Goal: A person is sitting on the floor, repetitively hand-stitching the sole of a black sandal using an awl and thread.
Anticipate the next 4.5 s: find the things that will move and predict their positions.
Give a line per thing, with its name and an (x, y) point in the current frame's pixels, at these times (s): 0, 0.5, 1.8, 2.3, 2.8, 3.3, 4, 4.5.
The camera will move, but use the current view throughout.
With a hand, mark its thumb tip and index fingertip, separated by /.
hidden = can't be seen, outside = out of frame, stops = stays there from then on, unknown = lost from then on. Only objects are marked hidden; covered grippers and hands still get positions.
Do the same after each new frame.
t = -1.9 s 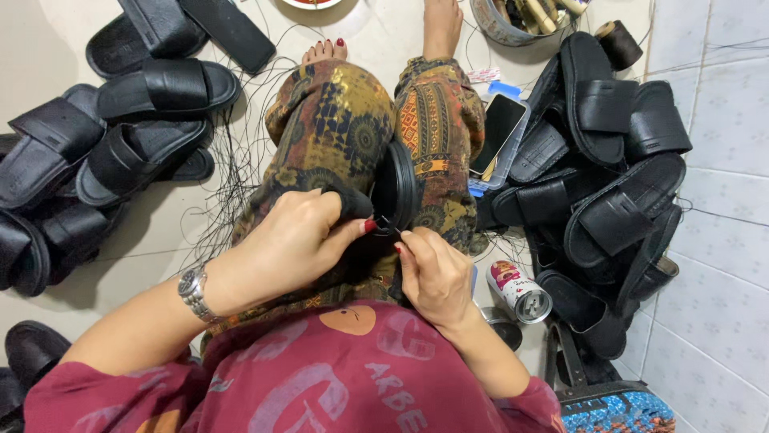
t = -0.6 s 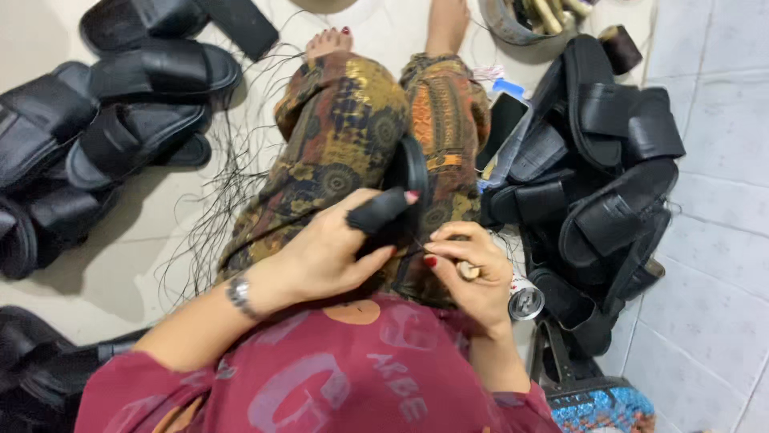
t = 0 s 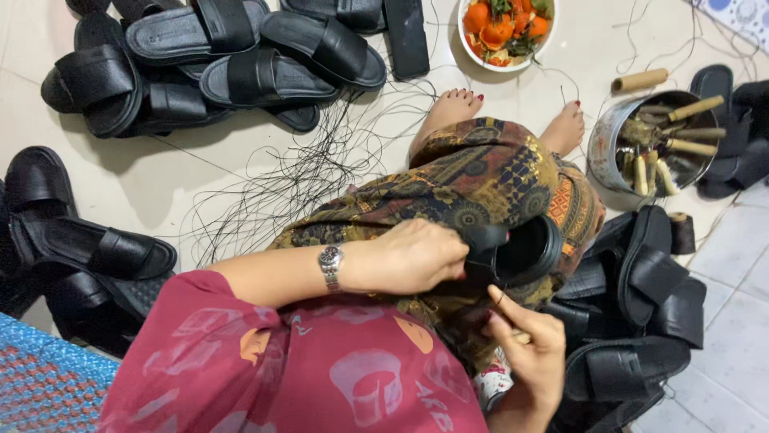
wooden-handled awl: (514, 327) outside (569, 352) (558, 318) (545, 305) (546, 297) (585, 342) (525, 300)
black sandal with partly stitched sole: (514, 253) (500, 255) (500, 255) (508, 254) (510, 258) (518, 257) (554, 257) (554, 257)
black stitching thread: (478, 267) hidden hidden (493, 264) (493, 264) (493, 264) (493, 264) (519, 276)
left hand: (462, 283)/(448, 275) (334, 62)/(305, 53) (348, 71)/(353, 102) (522, 258)/(516, 215) (534, 269)/(553, 235) (539, 269)/(551, 229) (505, 417)/(526, 383) (495, 287)/(513, 282)
right hand: (491, 323)/(497, 299) outside (537, 364)/(534, 338) (536, 329)/(533, 287) (520, 318)/(532, 288) (518, 307)/(527, 288) outside/(653, 412) (514, 308)/(525, 296)

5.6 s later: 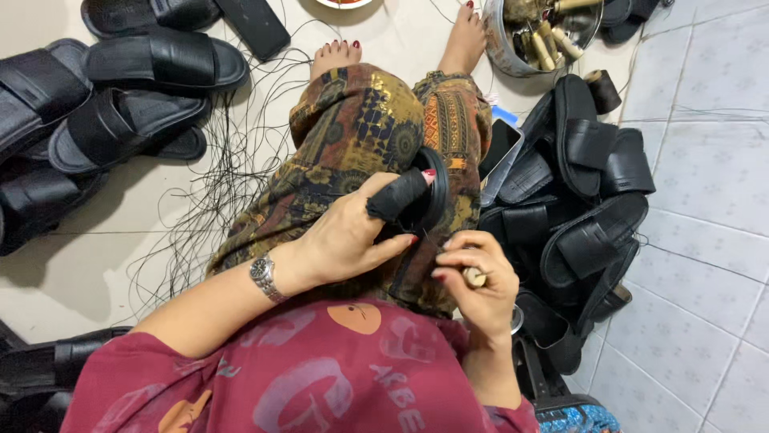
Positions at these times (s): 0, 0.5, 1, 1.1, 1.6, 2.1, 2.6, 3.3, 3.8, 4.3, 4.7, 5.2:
wooden-handled awl: (473, 277) (516, 271) (647, 312) (654, 308) (463, 260) (410, 332) (483, 247) (504, 247) (504, 247) stops
black sandal with partly stitched sole: (418, 195) (421, 198) (414, 216) stops
black slide sandal: (127, 127) (127, 127) (127, 127) (127, 127) (127, 127) (127, 127) (98, 124) (182, 159) (374, 45) stops
black slide sandal: (166, 61) (166, 61) (166, 61) (166, 61) (166, 61) (166, 61) (166, 61) (166, 61) (168, 59) (308, 71) (390, 57) (390, 57)
black stitching thread: (425, 238) (408, 224) (508, 249) (512, 253) (418, 237) (399, 278) (390, 245) stops
left hand: (408, 235)/(418, 187) (401, 229)/(400, 198) (160, 73)/(94, 54) (137, 78)/(95, 65) (404, 244)/(371, 245) (402, 240)/(411, 268) (131, 174)/(108, 175) (161, 174)/(155, 172) (209, 66)/(199, 73) (322, 113)/(304, 119) (321, 148)/(311, 149) (316, 165)/(311, 168)
right hand: (433, 268)/(441, 260) (482, 286)/(486, 291) (672, 291)/(709, 295) (671, 290)/(728, 292) (431, 249)/(432, 252) (388, 324)/(379, 316) (466, 239)/(472, 252) (481, 257)/(496, 265) (480, 254)/(490, 267) (478, 246)/(478, 256) (478, 244)/(476, 252) (470, 239)/(465, 248)

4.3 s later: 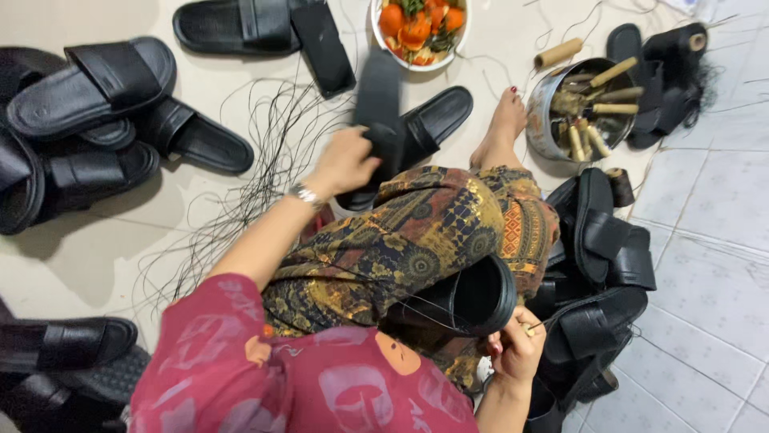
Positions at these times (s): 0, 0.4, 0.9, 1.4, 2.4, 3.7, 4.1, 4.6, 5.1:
wooden-handled awl: (529, 330) (531, 328) (530, 329) (522, 340) (522, 330) (507, 304) (514, 306) (499, 294) (495, 294)
black sandal with partly stitched sole: (459, 301) (459, 301) (459, 301) (459, 301) (459, 301) (459, 301) (454, 256) stops
black slide sandal: (376, 123) (454, 121) stops
black smartphone: (323, 49) (323, 49) (323, 49) (323, 49) (373, 30) (437, 57) stops
left hand: (382, 164)/(363, 164) (373, 194)/(361, 191) (365, 209)/(358, 209) (347, 205)/(335, 200) (364, 26)/(357, 24) (458, 266)/(452, 223) (482, 260)/(480, 223) (482, 259)/(468, 211) (480, 267)/(472, 215)
right hand: (507, 320)/(504, 329) (507, 318)/(503, 325) (504, 313)/(496, 320) (494, 323)/(487, 323) (497, 326)/(500, 346) (500, 318)/(490, 284) (503, 324)/(492, 279) (491, 303)/(487, 283) (495, 308)/(492, 281)

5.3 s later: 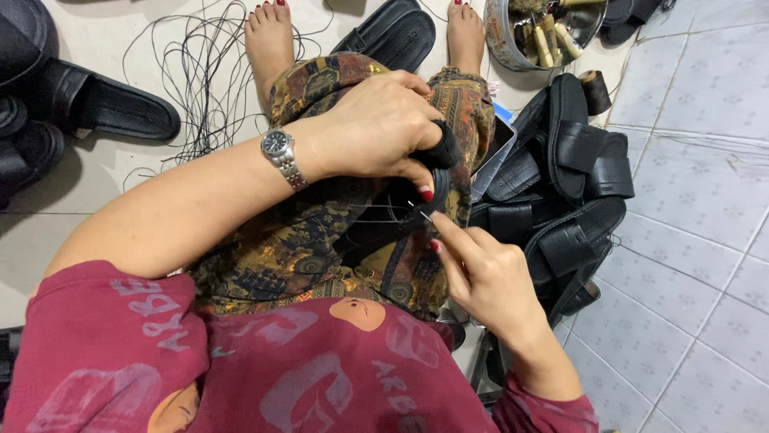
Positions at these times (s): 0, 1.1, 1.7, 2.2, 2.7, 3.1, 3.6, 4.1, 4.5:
wooden-handled awl: (447, 236) (472, 269) (481, 278) (493, 267) (641, 324) (444, 257) (446, 253) (407, 292) (473, 313)
black sandal with partly stitched sole: (402, 207) (427, 207) (418, 200) (411, 207) (397, 203) stops
black stitching thread: (382, 214) (421, 237) (432, 251) (418, 245) hidden hidden hidden hidden hidden
left hand: (429, 204)/(413, 151) (405, 237)/(403, 232) (413, 244)/(423, 201) (385, 245)/(381, 222) (446, 69)/(449, 31) (280, 175)/(314, 150) (309, 188)/(320, 201) (340, 190)/(356, 207) (497, 109)/(513, 44)
right hand: (442, 249)/(437, 221) (473, 293)/(447, 258) (435, 286)/(445, 279) (463, 271)/(458, 272) (683, 350)/(694, 344) (427, 245)/(460, 226) (442, 246)/(439, 250) (421, 292)/(407, 287) (554, 278)/(552, 270)

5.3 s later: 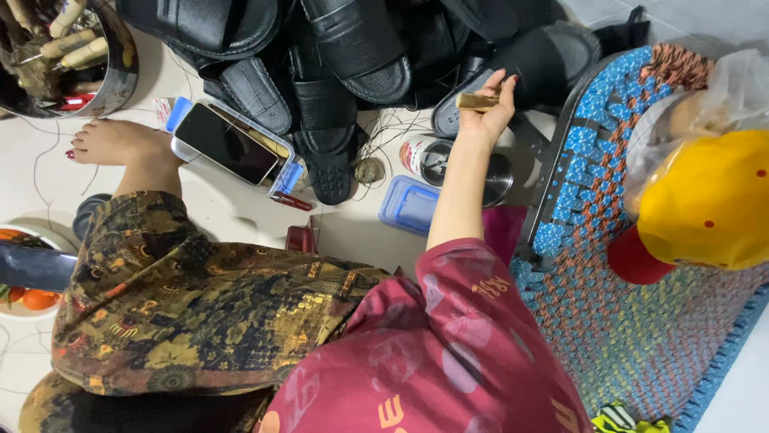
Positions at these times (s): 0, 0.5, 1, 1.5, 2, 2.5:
wooden-handled awl: (478, 102) (442, 104) (417, 135) (423, 143) (419, 149) (373, 250)
black slide sandal with textured footbed: (519, 75) (453, 34) (420, 31) (420, 29) (409, 34) (308, 186)
left hand: (113, 132)/(90, 135) (126, 135)/(88, 140) (168, 146)/(81, 141) (172, 149)/(85, 138) (157, 147)/(82, 138) (215, 309)/(205, 277)
right hand: (519, 73)/(516, 72) (450, 68)/(458, 92) (409, 105)/(424, 127) (416, 112)/(436, 138) (407, 119)/(428, 141) (358, 228)/(359, 223)

